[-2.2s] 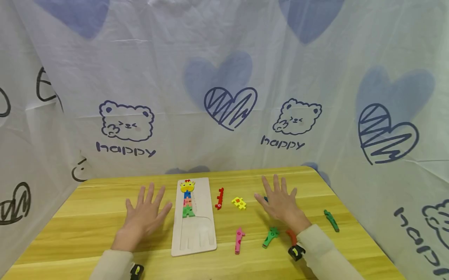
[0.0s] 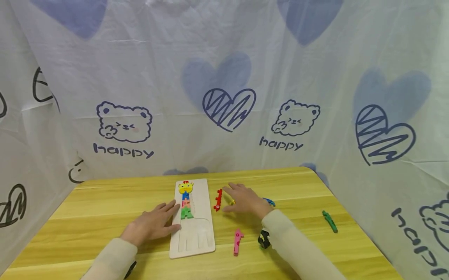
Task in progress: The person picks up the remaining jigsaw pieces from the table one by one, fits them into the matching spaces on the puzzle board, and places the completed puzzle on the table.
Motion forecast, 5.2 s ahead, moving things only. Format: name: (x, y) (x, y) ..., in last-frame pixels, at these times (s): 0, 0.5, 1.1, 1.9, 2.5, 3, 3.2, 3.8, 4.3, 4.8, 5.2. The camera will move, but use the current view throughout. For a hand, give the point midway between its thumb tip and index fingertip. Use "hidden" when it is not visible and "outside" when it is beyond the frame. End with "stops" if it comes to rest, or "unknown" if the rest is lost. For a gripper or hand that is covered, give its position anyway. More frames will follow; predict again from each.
long red puzzle piece: (219, 200) (219, 200) (219, 201) (216, 199) (205, 201) (198, 203) (196, 203) (195, 202) stops
right hand: (221, 195) (215, 200) (214, 200) (212, 200) (201, 202) (194, 204) (193, 204) (191, 202) stops

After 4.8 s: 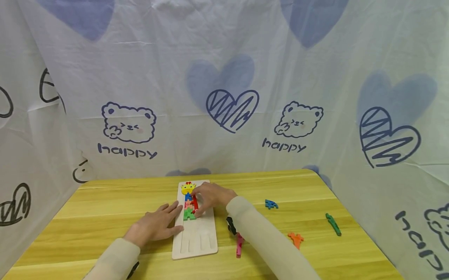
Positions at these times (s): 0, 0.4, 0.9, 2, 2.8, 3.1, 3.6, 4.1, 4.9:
right hand: (193, 202) (192, 203) (191, 203) (192, 203) (213, 198) (223, 199) (236, 202) stops

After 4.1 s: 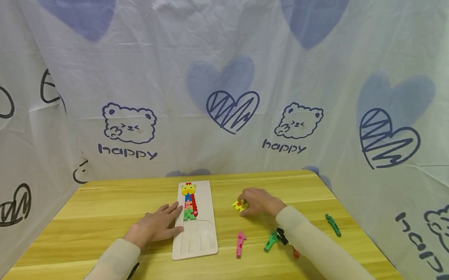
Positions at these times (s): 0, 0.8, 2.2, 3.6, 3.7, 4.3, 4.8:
yellow puzzle piece with red spot: (239, 206) (236, 207) (211, 206) (192, 217) (191, 219) stops
right hand: (237, 204) (235, 203) (212, 204) (194, 214) (193, 215) (192, 217) (191, 218)

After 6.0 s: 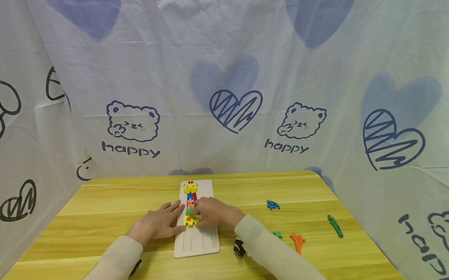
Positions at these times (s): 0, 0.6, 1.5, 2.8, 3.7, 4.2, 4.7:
right hand: (193, 217) (194, 218) (199, 215) (251, 201) (262, 200) (263, 202) (257, 198)

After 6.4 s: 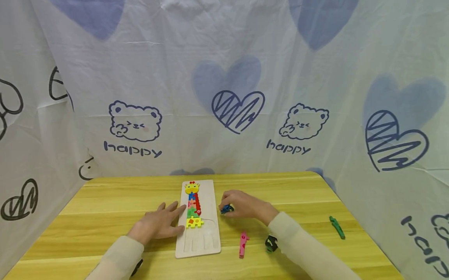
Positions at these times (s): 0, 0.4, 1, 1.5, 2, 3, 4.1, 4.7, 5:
curved blue puzzle piece: (227, 208) (222, 211) (214, 216) (209, 220) stops
right hand: (220, 210) (216, 212) (208, 216) (203, 221) (202, 223) (201, 223) (202, 221) (216, 220) (224, 225)

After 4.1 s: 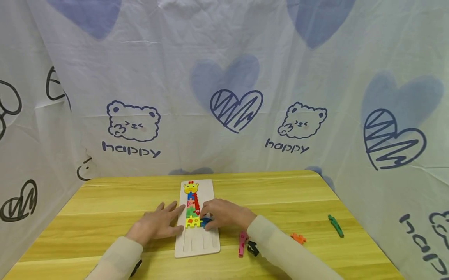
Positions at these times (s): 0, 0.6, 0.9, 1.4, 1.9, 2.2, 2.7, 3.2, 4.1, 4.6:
long pink puzzle piece: (242, 244) (242, 244) (242, 244) (242, 244) (242, 244) (242, 244) (243, 243) (242, 241) (222, 235) (210, 235)
right hand: (201, 220) (215, 219) (223, 224) (229, 231) (236, 243) (237, 243) (239, 243) (240, 241) (218, 230) (206, 228)

